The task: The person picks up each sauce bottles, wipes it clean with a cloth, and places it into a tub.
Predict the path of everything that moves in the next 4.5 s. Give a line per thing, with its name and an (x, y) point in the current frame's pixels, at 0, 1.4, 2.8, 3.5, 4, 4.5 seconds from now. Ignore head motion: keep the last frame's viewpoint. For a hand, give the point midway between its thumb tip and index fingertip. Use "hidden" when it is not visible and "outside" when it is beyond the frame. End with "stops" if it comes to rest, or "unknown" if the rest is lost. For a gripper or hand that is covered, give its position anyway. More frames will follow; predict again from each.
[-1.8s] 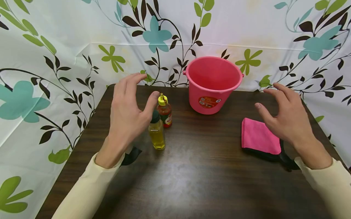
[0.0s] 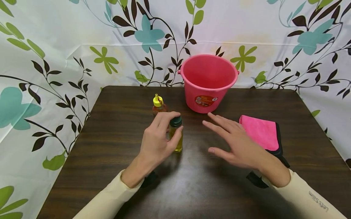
yellow oil bottle with dark green cap: (177, 134) (205, 135) (204, 135) stops
pink cloth with black trim: (261, 134) (261, 134) (259, 130) (252, 128) (229, 133) (223, 132)
left hand: (175, 122) (206, 127) stops
right hand: (200, 138) (241, 135) (241, 135) (246, 124) (225, 130) unknown

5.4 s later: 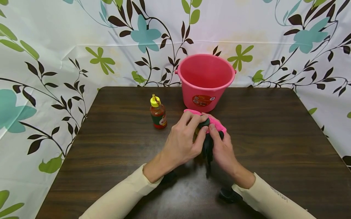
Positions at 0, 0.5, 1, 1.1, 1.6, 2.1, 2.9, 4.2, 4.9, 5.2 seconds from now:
yellow oil bottle with dark green cap: (199, 133) (199, 133) (196, 133) (195, 133) (192, 135) stops
pink cloth with black trim: (211, 130) (211, 134) (207, 143) (206, 143) (204, 144) (206, 139) (209, 126) (204, 131) (204, 134) (205, 141)
left hand: (202, 124) (202, 124) (198, 123) (197, 123) (194, 125) stops
right hand: (201, 120) (202, 129) (195, 136) (193, 135) (192, 133) (195, 129) (205, 117) (195, 116) (195, 125) (194, 130)

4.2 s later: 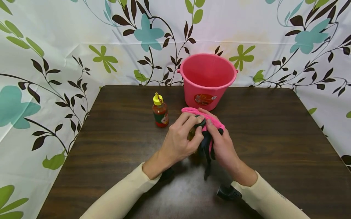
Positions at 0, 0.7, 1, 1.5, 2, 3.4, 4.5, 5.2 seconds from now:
pink cloth with black trim: (207, 130) (206, 132) (207, 139) (205, 143) (205, 143) (211, 126) (211, 127) (207, 132)
right hand: (198, 114) (197, 123) (197, 128) (194, 132) (194, 132) (207, 113) (205, 110) (195, 114)

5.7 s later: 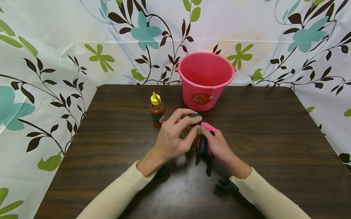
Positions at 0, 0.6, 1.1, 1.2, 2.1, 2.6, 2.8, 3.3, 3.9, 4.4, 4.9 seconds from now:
pink cloth with black trim: (204, 140) (202, 144) (205, 136) (206, 134) (211, 126) (211, 128) (210, 128) (205, 126) (202, 136) (201, 143) (201, 144)
right hand: (192, 126) (189, 131) (193, 120) (194, 117) (207, 107) (206, 109) (203, 111) (192, 114) (190, 122) (189, 131) (188, 131)

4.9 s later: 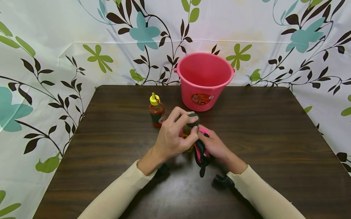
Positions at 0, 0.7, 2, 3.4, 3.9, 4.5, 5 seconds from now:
pink cloth with black trim: (201, 144) (203, 132) (209, 125) (202, 137) (201, 143) (202, 138) (205, 130)
right hand: (187, 131) (193, 113) (204, 104) (189, 122) (186, 129) (188, 122) (192, 111)

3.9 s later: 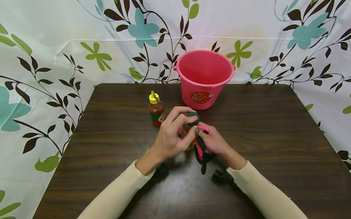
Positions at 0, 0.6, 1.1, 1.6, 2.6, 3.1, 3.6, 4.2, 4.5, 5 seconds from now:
pink cloth with black trim: (201, 142) (202, 137) (205, 129) (208, 122) (208, 125) (201, 124) (199, 129) (198, 140) stops
right hand: (186, 128) (188, 121) (191, 110) (201, 103) (203, 106) (192, 112) (189, 115) (186, 125) (184, 128) (186, 125)

